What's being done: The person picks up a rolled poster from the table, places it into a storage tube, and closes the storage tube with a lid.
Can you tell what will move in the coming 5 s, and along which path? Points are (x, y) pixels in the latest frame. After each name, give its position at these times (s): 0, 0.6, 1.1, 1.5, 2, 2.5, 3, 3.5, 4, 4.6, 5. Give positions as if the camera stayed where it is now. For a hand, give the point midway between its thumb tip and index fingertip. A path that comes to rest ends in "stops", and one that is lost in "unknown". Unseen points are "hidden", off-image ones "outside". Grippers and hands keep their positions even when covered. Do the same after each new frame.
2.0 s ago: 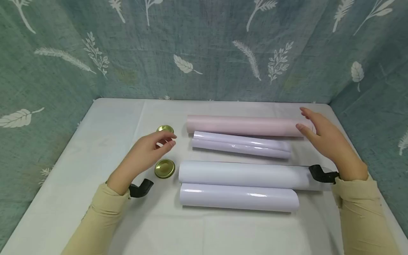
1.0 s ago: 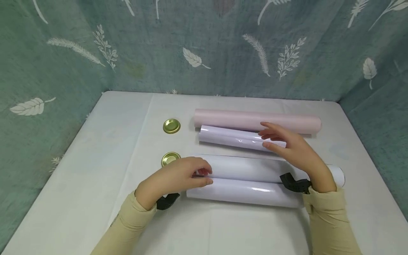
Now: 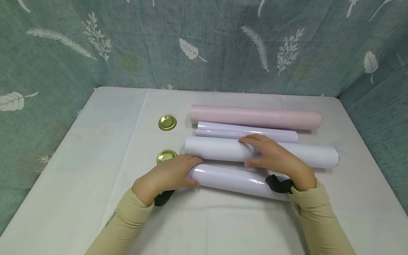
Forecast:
glossy lavender rolled poster: (240, 181) (219, 175) (198, 158) (176, 156) (171, 159) (151, 149) (130, 134) (130, 131) (132, 131) stops
white storage tube: (261, 152) (261, 154) (261, 155) (261, 154) (262, 154) (261, 152) (261, 151) (261, 149) (259, 147) (259, 144) (258, 144)
left hand: (192, 174) (170, 156) (152, 132) (133, 117) (136, 124) (112, 125) (84, 126) (82, 127) (87, 128) stops
right hand: (234, 152) (235, 152) (230, 153) (230, 154) (231, 153) (231, 151) (231, 150) (232, 149) (231, 146) stops

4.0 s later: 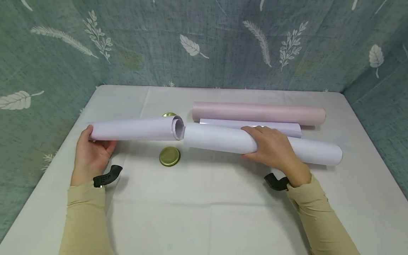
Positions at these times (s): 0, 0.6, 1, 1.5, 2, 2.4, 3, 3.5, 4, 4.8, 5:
glossy lavender rolled poster: (135, 130) (138, 129) (137, 129) (130, 128) (131, 126) (132, 124) (135, 122) (131, 121) (130, 119) (137, 123) (139, 123)
left hand: (89, 126) (89, 125) (91, 124) (86, 121) (96, 120) (119, 118) (140, 119) (139, 119) (139, 119) (140, 122) (142, 124)

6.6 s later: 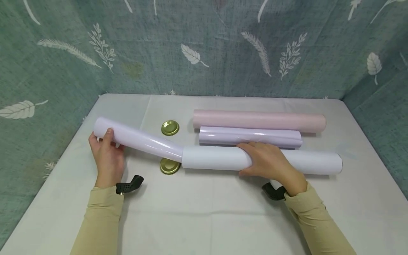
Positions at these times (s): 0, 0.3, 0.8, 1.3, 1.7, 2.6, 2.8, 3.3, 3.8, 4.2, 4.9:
glossy lavender rolled poster: (143, 142) (145, 142) (146, 145) (148, 147) (149, 147) (153, 149) (155, 149) stops
left hand: (99, 128) (100, 130) (97, 133) (100, 129) (102, 129) (111, 132) (113, 132) (115, 133) stops

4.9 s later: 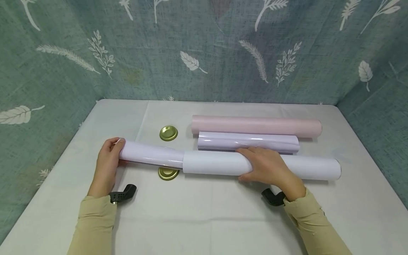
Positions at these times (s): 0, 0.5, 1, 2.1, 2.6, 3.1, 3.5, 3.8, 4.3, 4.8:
left hand: (116, 139) (119, 139) (121, 140) (126, 140) (128, 141) (130, 141) (134, 142) (138, 143) (142, 146) (141, 148)

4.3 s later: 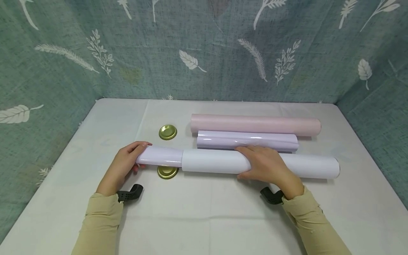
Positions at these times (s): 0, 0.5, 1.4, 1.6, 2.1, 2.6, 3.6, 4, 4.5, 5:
glossy lavender rolled poster: (161, 157) (161, 157) (163, 157) (164, 157) (166, 157) (168, 157) (171, 158) (172, 158) (174, 158) (177, 158)
left hand: (141, 145) (140, 147) (144, 149) (145, 149) (148, 151) (151, 153) (159, 156) (161, 157) (165, 157) (169, 157)

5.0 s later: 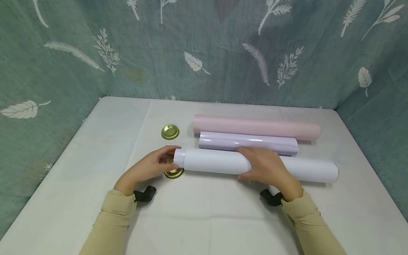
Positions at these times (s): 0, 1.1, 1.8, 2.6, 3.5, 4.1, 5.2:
gold metal lid: (173, 170) (173, 170) (173, 170) (174, 167) (169, 159) (166, 154) (160, 150)
left hand: (172, 156) (178, 158) (177, 158) (174, 161) (167, 159) (163, 151) (157, 150)

